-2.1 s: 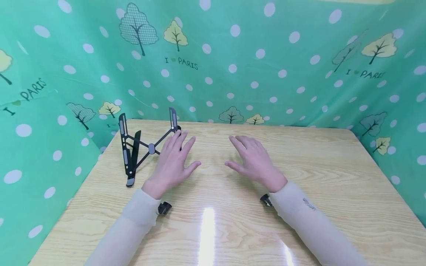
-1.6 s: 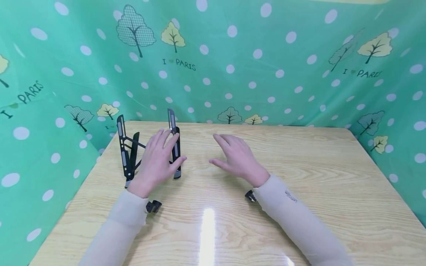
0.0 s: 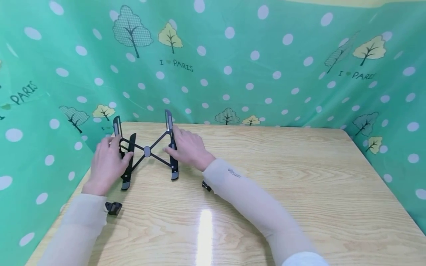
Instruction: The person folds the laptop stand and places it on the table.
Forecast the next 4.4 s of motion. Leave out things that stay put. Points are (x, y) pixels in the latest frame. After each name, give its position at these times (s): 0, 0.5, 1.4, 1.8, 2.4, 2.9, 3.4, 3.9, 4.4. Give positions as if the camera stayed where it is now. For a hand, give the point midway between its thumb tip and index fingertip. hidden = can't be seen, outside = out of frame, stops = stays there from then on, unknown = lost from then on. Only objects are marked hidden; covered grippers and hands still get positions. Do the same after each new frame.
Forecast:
black folding laptop stand: (147, 151) (147, 151) (148, 151) (153, 151) (165, 151) (178, 150) (188, 150) (197, 151) (205, 151)
left hand: (119, 144) (115, 146) (117, 147) (121, 146) (136, 145) (149, 143) (161, 142) (171, 142) (179, 142)
right hand: (165, 137) (165, 138) (168, 139) (173, 138) (184, 138) (197, 136) (208, 136) (217, 137) (225, 139)

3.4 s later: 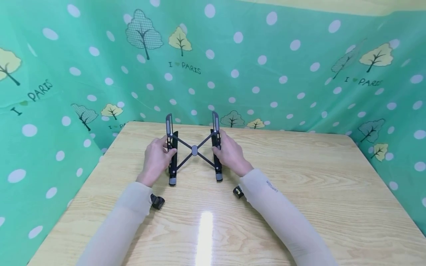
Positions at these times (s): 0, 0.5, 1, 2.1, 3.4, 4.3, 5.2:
black folding laptop stand: (194, 150) (203, 151) (211, 152) (229, 154) (234, 155) stops
left hand: (168, 142) (177, 142) (185, 142) (204, 144) (206, 146) (212, 149) (219, 152)
right hand: (214, 138) (222, 139) (230, 140) (250, 144) (257, 145) (250, 148) (244, 151)

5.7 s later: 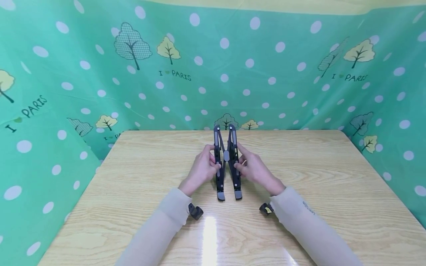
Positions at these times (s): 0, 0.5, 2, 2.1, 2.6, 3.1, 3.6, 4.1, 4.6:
left hand: (215, 157) (218, 158) (220, 162) (220, 162) (220, 161) (222, 163) (223, 186) (223, 192) (222, 190)
right hand: (234, 154) (231, 155) (231, 160) (231, 161) (231, 164) (233, 157) (234, 133) stops

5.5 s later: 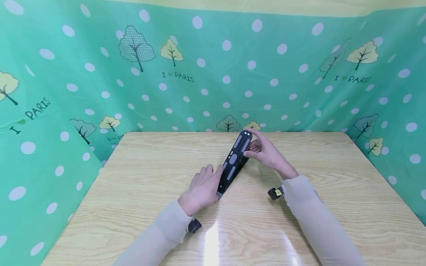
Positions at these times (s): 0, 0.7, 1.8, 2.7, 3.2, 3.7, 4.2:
left hand: (217, 182) (214, 180) (205, 181) (199, 173) (197, 174) (195, 177) (195, 174)
right hand: (243, 141) (245, 141) (248, 140) (249, 144) (251, 140) stops

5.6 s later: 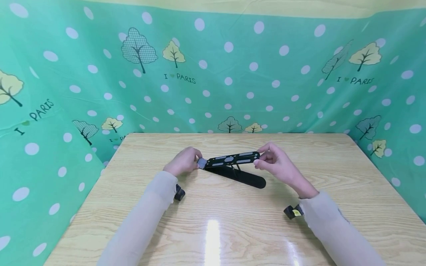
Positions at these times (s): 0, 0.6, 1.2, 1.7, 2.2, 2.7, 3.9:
left hand: (197, 163) (198, 160) (202, 162) (205, 162) (207, 158) (211, 155) (218, 152)
right hand: (255, 158) (253, 162) (251, 157) (251, 161) (247, 167) (242, 171) (232, 174)

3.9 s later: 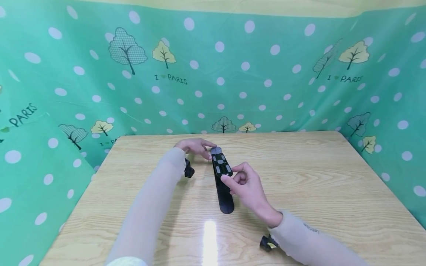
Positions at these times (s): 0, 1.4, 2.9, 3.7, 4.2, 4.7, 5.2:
left hand: (212, 153) (202, 158) (212, 177) stops
right hand: (225, 175) (237, 164) (230, 172) (228, 175) stops

